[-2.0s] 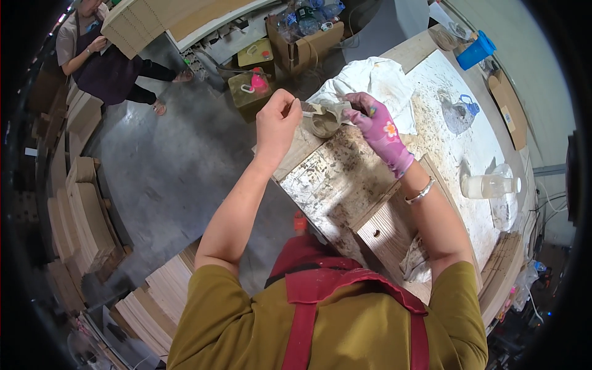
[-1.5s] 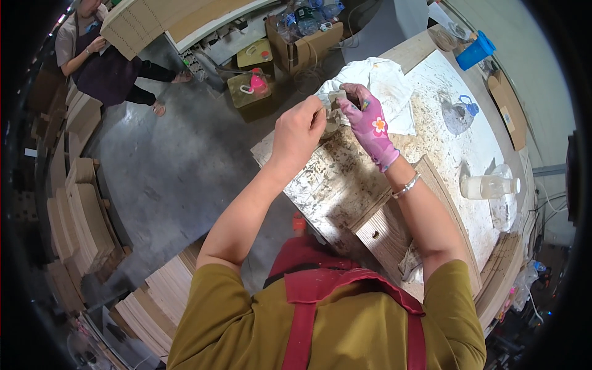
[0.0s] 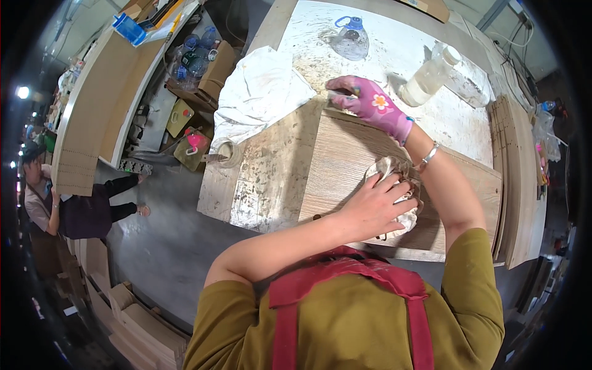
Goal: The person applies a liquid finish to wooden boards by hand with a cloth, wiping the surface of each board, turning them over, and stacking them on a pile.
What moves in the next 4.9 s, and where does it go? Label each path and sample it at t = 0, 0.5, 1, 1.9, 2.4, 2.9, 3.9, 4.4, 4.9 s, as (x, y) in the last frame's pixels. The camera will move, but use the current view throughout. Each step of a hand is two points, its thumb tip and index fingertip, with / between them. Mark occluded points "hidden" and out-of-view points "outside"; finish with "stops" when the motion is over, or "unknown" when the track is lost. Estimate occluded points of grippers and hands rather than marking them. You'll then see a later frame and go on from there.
crumpled stained cream rag: (393, 196) (393, 198) (372, 191) (358, 154) (366, 155) (365, 157) (330, 148) (481, 239) (470, 238)
small grey applicator pad: (339, 100) (369, 114) (452, 145) (477, 213) hidden hidden (484, 256) (497, 195) (497, 205)
left hand: (399, 227)/(415, 203) (396, 225)/(415, 200) (378, 220)/(393, 194) (362, 168)/(372, 144) (376, 172)/(386, 145) (375, 171)/(385, 144) (342, 156)/(353, 135) (474, 249)/(488, 241) (463, 255)/(478, 245)
right hand: (335, 97)/(331, 87) (367, 115)/(360, 101) (451, 145)/(446, 134) (476, 221)/(481, 204) (309, 238)/(300, 223) (324, 236)/(318, 229) (486, 259)/(490, 254) (505, 203)/(503, 193) (498, 210)/(498, 198)

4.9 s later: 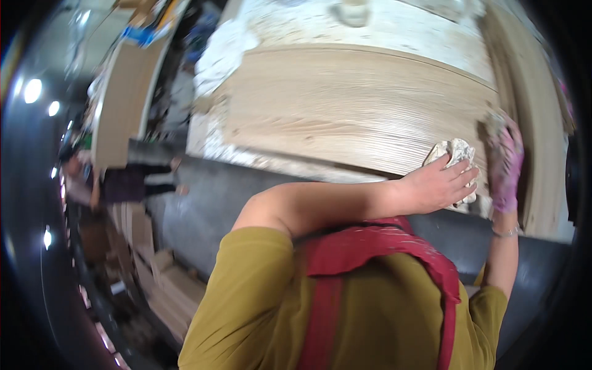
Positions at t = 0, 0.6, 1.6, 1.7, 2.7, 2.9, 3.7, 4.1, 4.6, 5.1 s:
crumpled stained cream rag: (453, 168) (206, 147) (236, 40) (248, 38) (471, 46) (488, 78) (200, 75) (224, 79) (176, 70) (174, 188)
small grey applicator pad: (494, 124) (494, 124) (490, 136) (490, 137) (479, 126) (478, 126) (504, 106) (514, 105) (540, 77) (539, 202)
oak-grain board with drilled holes: (365, 111) (365, 111) (365, 111) (365, 111) (365, 111) (365, 111) (365, 111) (367, 121) (349, 63) (352, 154)
left hand: (448, 193)/(470, 180) (213, 155)/(212, 139) (246, 35)/(241, 36) (251, 32)/(246, 32) (478, 33)/(480, 45) (497, 81)/(487, 65) (203, 47)/(208, 54) (233, 56)/(238, 60) (170, 42)/(178, 42) (154, 160)/(161, 163)
right hand: (497, 131)/(495, 115) (501, 127)/(498, 110) (497, 141)/(498, 127) (496, 141)/(498, 128) (484, 134)/(484, 117) (483, 133)/(483, 115) (517, 111)/(513, 97) (524, 112)/(518, 95) unknown

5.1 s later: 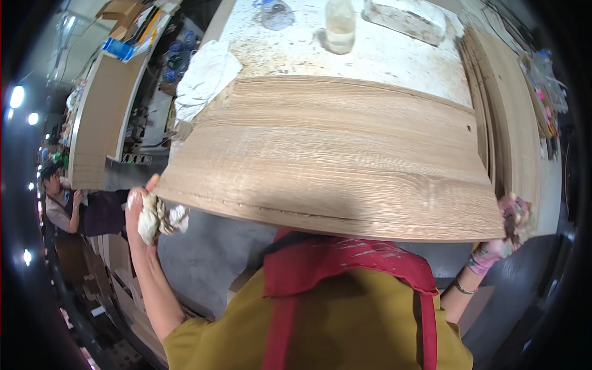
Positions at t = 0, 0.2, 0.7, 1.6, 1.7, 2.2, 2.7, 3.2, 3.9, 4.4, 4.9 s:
crumpled stained cream rag: (160, 218) (185, 218) (247, 157) (271, 151) (271, 152) (270, 153) (256, 152) (237, 125) (256, 106) (248, 112) (242, 115)
small grey applicator pad: (518, 213) (499, 196) (523, 184) (223, 86) (229, 86) (279, 81) (436, 93) (488, 117) hidden hidden (267, 200)
oak-grain board with drilled holes: (338, 183) (350, 164) (349, 149) stops
left hand: (139, 189)/(145, 192) (166, 194)/(172, 193) (249, 144)/(248, 135) (286, 145)/(282, 134) (286, 146)/(282, 134) (281, 146)/(279, 134) (264, 139)/(264, 132) (244, 111)/(239, 102) (254, 92)/(261, 88) (253, 97)/(256, 89) (247, 98)/(250, 88)
right hand: (513, 212)/(519, 198) (494, 196)/(499, 184) (528, 191)/(527, 172) (219, 91)/(220, 82) (223, 90)/(225, 81) (276, 83)/(274, 77) (437, 94)/(430, 84) (482, 124)/(485, 106) (219, 202)/(206, 194) (237, 207)/(230, 202) (271, 211)/(276, 201)

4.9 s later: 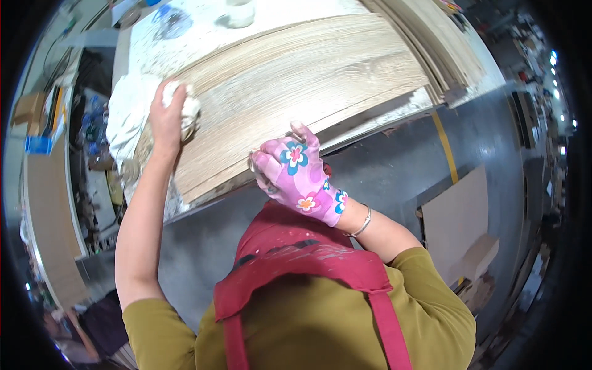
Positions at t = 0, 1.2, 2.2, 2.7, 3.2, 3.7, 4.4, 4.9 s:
crumpled stained cream rag: (183, 109) (233, 90) (372, 84) (371, 89) (281, 147) (176, 232) (196, 205) (354, 115)
small grey applicator pad: (253, 163) (435, 60) (384, 40) (386, 42) (390, 47) (391, 46) (392, 47) (387, 42)
left hand: (183, 87)/(180, 82) (230, 63)/(229, 58) (411, 103)/(415, 87) (413, 105)/(414, 85) (324, 142)/(326, 118) (189, 222)/(177, 201) (193, 204)/(174, 190) (395, 116)/(395, 112)
right hand: (264, 170)/(263, 158) (443, 59)/(437, 54) (391, 38)/(383, 36) (392, 37)/(383, 32) (396, 43)/(387, 35) (397, 42)/(388, 33) (394, 42)/(387, 35) (391, 39)/(386, 35)

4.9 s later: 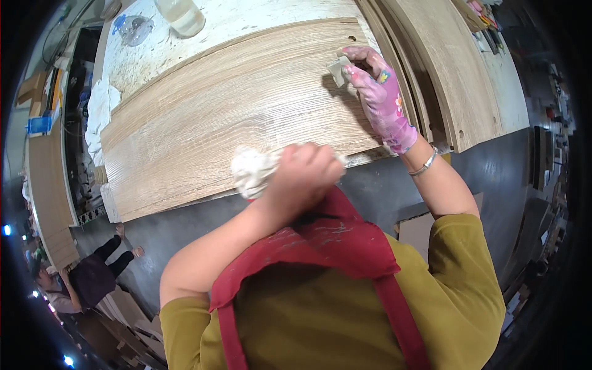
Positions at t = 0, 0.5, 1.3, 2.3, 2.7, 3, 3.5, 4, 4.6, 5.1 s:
crumpled stained cream rag: (266, 171) (262, 168) (111, 192) (67, 261) (75, 267) (95, 237) (116, 210) (103, 216) (138, 241) (146, 246)
small grey applicator pad: (339, 71) (350, 70) (367, 56) hidden hidden (421, 22) hidden hidden hidden hidden
oak-grain board with drilled holes: (236, 125) (236, 125) (228, 120) (200, 273) (210, 266) (205, 123) (208, 106) (191, 128) (201, 122) (206, 126)
left hand: (324, 175)/(325, 170) (293, 161)/(304, 136) (104, 163)/(108, 164) (57, 300)/(55, 279) (66, 295)/(64, 278) (78, 220)/(82, 219) (97, 187)/(104, 187) (88, 200)/(85, 195) (144, 209)/(135, 188) (155, 217)/(143, 197)
right hand: (344, 67)/(342, 58) (360, 67)/(353, 56) (379, 53)/(366, 40) (518, 68)/(515, 59) (502, 68)/(496, 55) (446, 34)/(421, 5) (383, 17)/(366, 4) unknown

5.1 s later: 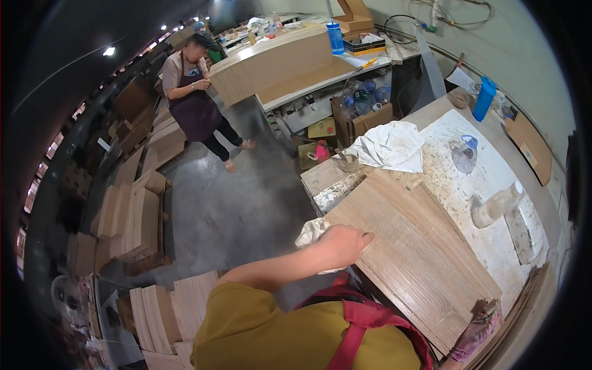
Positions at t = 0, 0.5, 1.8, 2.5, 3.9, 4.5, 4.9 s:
crumpled stained cream rag: (315, 237) (313, 230) (316, 225) (311, 233) (321, 212) (325, 223) (342, 218)
oak-grain board with drilled holes: (412, 257) (414, 254) (415, 258) (413, 262) (423, 260) (417, 259) (424, 268)
left hand: (354, 250)/(366, 233) (356, 239)/(370, 218) (360, 239)/(374, 216) (356, 242)/(367, 224) (367, 212)/(372, 181) (371, 226)/(380, 209) (363, 207)/(361, 183)

